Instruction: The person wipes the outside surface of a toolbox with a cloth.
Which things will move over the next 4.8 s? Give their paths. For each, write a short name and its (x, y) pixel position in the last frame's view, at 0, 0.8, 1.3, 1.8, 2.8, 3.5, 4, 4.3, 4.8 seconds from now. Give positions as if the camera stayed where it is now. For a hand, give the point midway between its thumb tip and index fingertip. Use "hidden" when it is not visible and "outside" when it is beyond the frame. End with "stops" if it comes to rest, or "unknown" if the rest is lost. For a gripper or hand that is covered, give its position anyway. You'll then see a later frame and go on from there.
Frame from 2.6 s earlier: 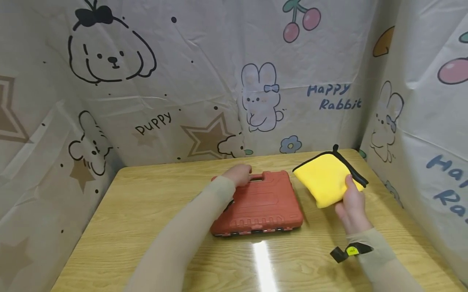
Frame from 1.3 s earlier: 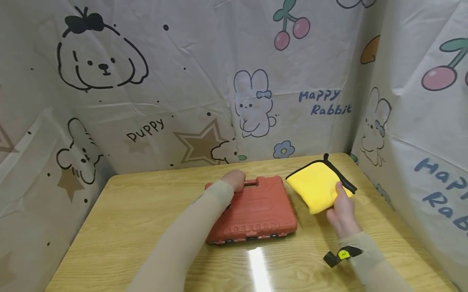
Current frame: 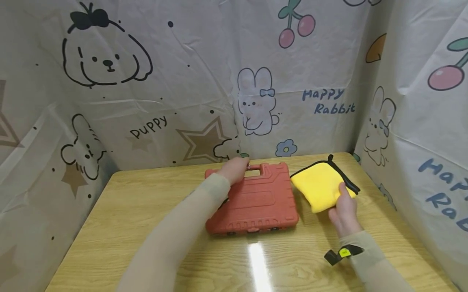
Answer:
red and black toolbox: (252, 199) (250, 184) (249, 180) (251, 184) (249, 176) (249, 184) (252, 199) (253, 203) (254, 207)
left hand: (243, 166) (241, 155) (241, 156) (246, 159) (243, 159) (250, 180) (252, 211) (251, 221) (256, 229)

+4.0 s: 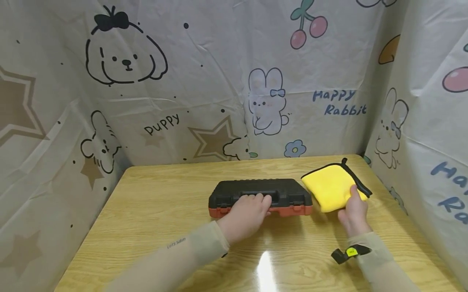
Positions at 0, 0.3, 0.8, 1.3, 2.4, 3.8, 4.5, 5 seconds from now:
red and black toolbox: (260, 197) (261, 201) (262, 205) stops
yellow cloth with black trim: (334, 187) (333, 187) (333, 186) (332, 186) (332, 187) (287, 160) (239, 168) (239, 179)
left hand: (260, 208) (259, 219) (264, 226) (263, 229) (231, 185) (214, 187) unknown
right hand: (345, 182) (345, 183) (344, 182) (342, 182) (342, 183) (282, 148) (236, 165) (221, 184)

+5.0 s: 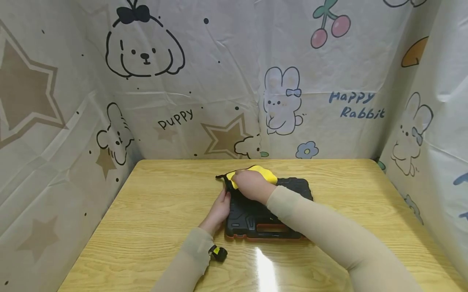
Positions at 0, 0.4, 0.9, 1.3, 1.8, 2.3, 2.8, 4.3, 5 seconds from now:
yellow cloth with black trim: (250, 178) (248, 182) (252, 194) (256, 208) (258, 221) (259, 211) (262, 191) (266, 178) (270, 191)
right hand: (232, 182) (231, 191) (234, 202) (236, 218) (240, 231) (244, 223) (246, 202) (247, 179) (251, 199)

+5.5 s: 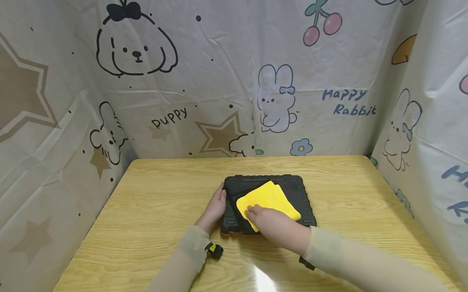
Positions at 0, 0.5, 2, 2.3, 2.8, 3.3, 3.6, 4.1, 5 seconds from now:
yellow cloth with black trim: (267, 205) (268, 218) (274, 179) (276, 176) (276, 176) (277, 178) (279, 185) (284, 198) (290, 210)
right hand: (249, 215) (248, 228) (256, 184) (257, 179) (257, 179) (257, 182) (259, 190) (265, 206) (271, 219)

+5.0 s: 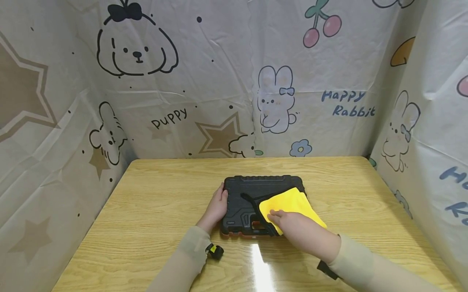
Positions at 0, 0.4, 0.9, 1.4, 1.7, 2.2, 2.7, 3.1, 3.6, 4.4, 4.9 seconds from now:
yellow cloth with black trim: (290, 211) (288, 208) (284, 195) (282, 179) (284, 174) (285, 175) (290, 183) (296, 198) (307, 216) (306, 218) (301, 200)
right hand: (271, 219) (270, 214) (265, 200) (266, 186) (269, 180) (269, 179) (271, 187) (277, 204) (286, 223) (291, 224) (288, 206)

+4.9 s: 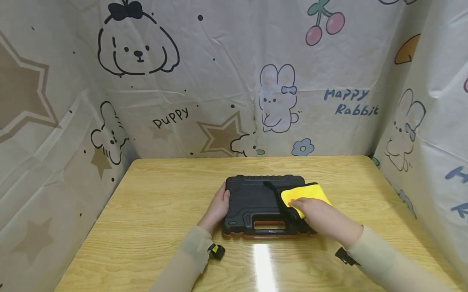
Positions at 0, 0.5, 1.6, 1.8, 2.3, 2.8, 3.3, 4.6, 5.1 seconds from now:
yellow cloth with black trim: (303, 200) (301, 185) (300, 178) (303, 181) (313, 199) (322, 217) (325, 224) (344, 203) (352, 190)
right hand: (290, 206) (288, 190) (291, 180) (291, 182) (299, 203) (306, 220) (310, 227) (333, 189) (338, 176)

